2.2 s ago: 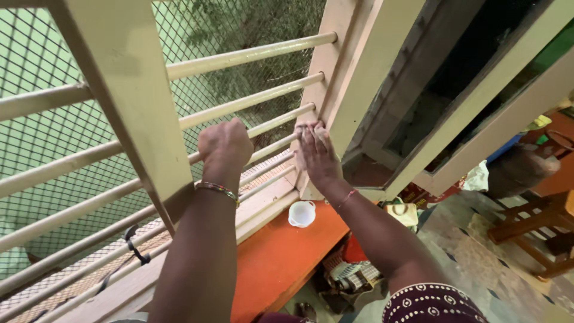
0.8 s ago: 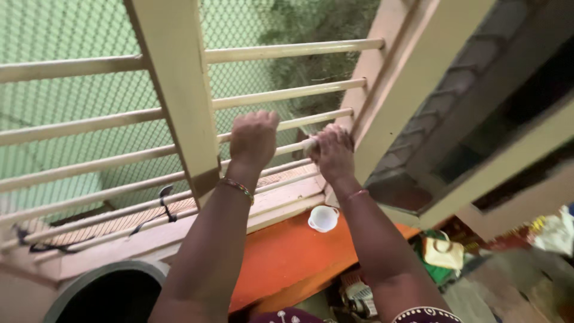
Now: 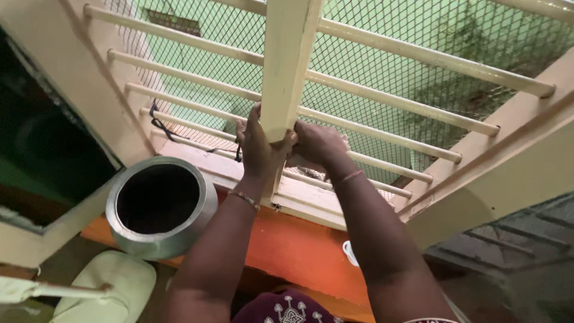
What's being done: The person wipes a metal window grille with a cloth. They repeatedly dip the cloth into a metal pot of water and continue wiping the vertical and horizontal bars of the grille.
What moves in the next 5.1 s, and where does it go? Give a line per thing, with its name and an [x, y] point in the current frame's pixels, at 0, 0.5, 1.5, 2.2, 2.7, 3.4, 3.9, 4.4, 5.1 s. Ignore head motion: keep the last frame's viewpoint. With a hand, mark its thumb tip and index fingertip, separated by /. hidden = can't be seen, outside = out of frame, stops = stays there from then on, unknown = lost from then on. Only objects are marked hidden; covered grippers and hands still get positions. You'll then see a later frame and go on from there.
pale pink cloth: [318, 148] [322, 140] [316, 152] [336, 140] [396, 170] [367, 177] [345, 171] [341, 178] [326, 173]
left hand: [294, 135]/[261, 106] [291, 134]/[264, 105] [289, 137]/[262, 110] [346, 170]/[358, 148] [332, 144]/[330, 145] [330, 146]/[330, 144] [323, 198]/[339, 180] [325, 170]/[327, 159] [309, 164]/[311, 154]
right hand: [285, 148]/[292, 135] [306, 145]/[306, 136] [312, 157]/[307, 140] [314, 157]/[320, 146] [392, 176]/[405, 169] [358, 176]/[360, 166] [371, 167]/[367, 165] [361, 182]/[363, 172] [365, 184]/[369, 173]

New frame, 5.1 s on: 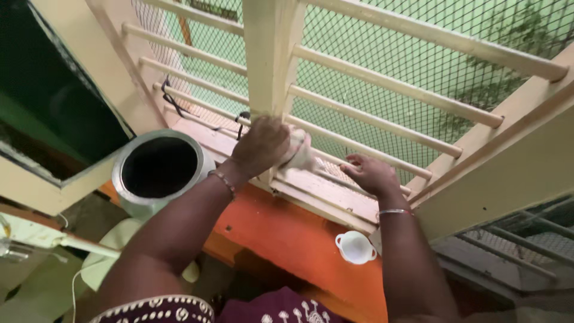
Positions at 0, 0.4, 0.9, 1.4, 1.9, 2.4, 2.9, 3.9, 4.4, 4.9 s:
pale pink cloth: [299, 151] [296, 149] [295, 156] [298, 164] [327, 155] [285, 133] [286, 120] [296, 121] [295, 112] [290, 125]
left hand: [282, 140]/[284, 129] [283, 130]/[294, 110] [277, 132]/[277, 105] [299, 156]/[304, 142] [283, 135]/[282, 131] [287, 91]/[261, 45] [284, 85]/[258, 43] [287, 87]/[264, 45] stops
right hand: [341, 168]/[350, 159] [341, 165]/[349, 159] [340, 165]/[348, 160] [340, 167]/[347, 158] [331, 144]/[340, 140] [279, 135]/[285, 137] [280, 125]/[283, 121] [276, 132]/[282, 115] [283, 123]/[286, 113] [281, 133]/[288, 128]

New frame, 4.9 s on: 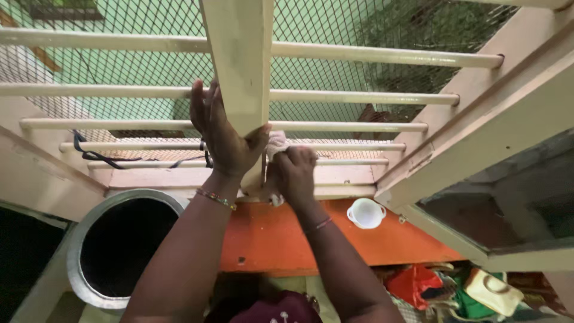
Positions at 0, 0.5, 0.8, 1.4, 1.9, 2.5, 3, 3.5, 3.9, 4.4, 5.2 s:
pale pink cloth: [276, 148] [288, 150] [351, 168] [494, 156] [432, 160] [389, 180] [386, 185] [370, 156] [364, 156] [382, 147] [355, 158]
left hand: [273, 120]/[222, 82] [307, 191]/[319, 178] [298, 160]/[304, 154] [284, 160]/[287, 159] [283, 156]/[286, 155] [283, 156]/[286, 156] [283, 155]/[285, 160] [282, 159]/[286, 159] [284, 159]/[288, 159] stops
right hand: [271, 161]/[276, 153] [289, 166]/[285, 149] [360, 170]/[366, 153] [441, 157]/[442, 141] [399, 157]/[405, 145] [373, 184]/[381, 163] [363, 194]/[364, 190] [341, 163]/[365, 151] [347, 162]/[366, 153] [370, 155]/[399, 133] [345, 168]/[353, 154]

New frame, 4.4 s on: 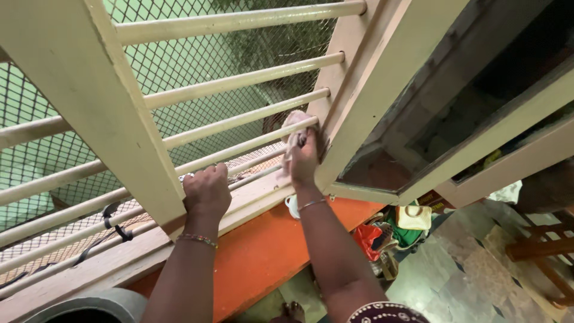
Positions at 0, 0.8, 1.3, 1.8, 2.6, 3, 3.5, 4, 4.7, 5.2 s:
pale pink cloth: [296, 135] [279, 152] [261, 172] [288, 168] [218, 224] [231, 190] [223, 198] [253, 187] [237, 242] [210, 244]
left hand: [218, 179]/[221, 180] [221, 177]/[222, 178] [223, 180]/[225, 176] [221, 182]/[223, 175] [173, 231]/[128, 217] [187, 227]/[157, 212] [184, 230]/[158, 213] [184, 231]/[154, 210] [196, 257]/[192, 251] [204, 255]/[194, 233]
right hand: [289, 145]/[304, 119] [274, 164]/[275, 150] [256, 183]/[252, 167] [277, 175]/[278, 163] [181, 218]/[182, 213] [228, 193]/[220, 187] [217, 200]/[215, 187] [238, 197]/[231, 173] [231, 218]/[226, 211] [213, 243]/[202, 228]

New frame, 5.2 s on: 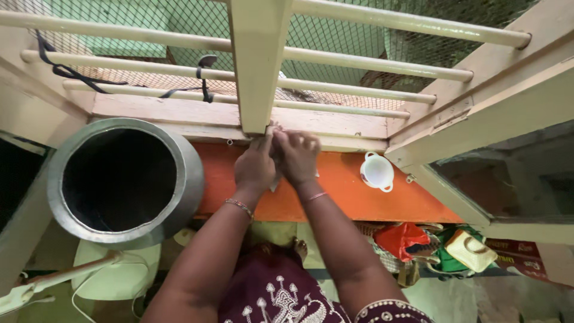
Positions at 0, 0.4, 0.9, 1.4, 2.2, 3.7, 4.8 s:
pale pink cloth: [278, 153] [323, 132] [329, 130] [299, 123] [314, 125] [348, 136] [299, 152]
left hand: [269, 158]/[271, 134] [271, 163]/[275, 141] [274, 149]/[272, 148] [274, 151]/[276, 145] [288, 138]/[287, 122] [286, 132]/[286, 134] [362, 186]/[359, 186]
right hand: [280, 153]/[280, 133] [329, 131]/[338, 121] [324, 142]/[329, 123] [284, 130]/[279, 119] [302, 138]/[306, 122] [358, 142]/[367, 129] [296, 177]/[292, 164]

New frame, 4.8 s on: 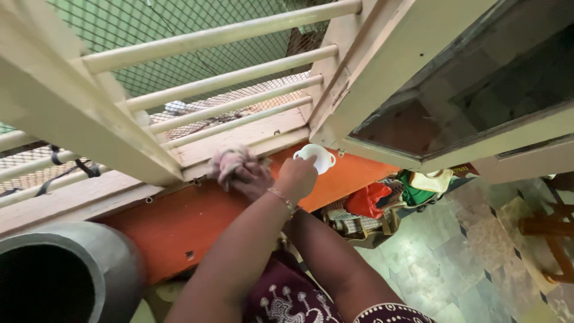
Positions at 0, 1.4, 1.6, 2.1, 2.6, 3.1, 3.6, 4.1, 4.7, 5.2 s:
pale pink cloth: [233, 165] [286, 185] [268, 192] [255, 195] [274, 176] [296, 192] [227, 249] outside hidden hidden
small white two-handled cup: [314, 159] [203, 202] [205, 198] [179, 195] stops
left hand: [306, 178]/[304, 178] [193, 229]/[195, 218] [182, 237]/[185, 234] [221, 204]/[220, 199] [255, 189]/[255, 179] [258, 202]/[261, 193] [203, 270]/[193, 249] outside [72, 251]/[70, 240] [67, 259]/[69, 248]
right hand: [240, 191]/[230, 180] [290, 200]/[292, 179] [256, 211]/[259, 185] [273, 191]/[276, 175] [288, 190]/[278, 180] [302, 223]/[295, 213] [261, 222]/[250, 214] outside outside outside/[2, 291]

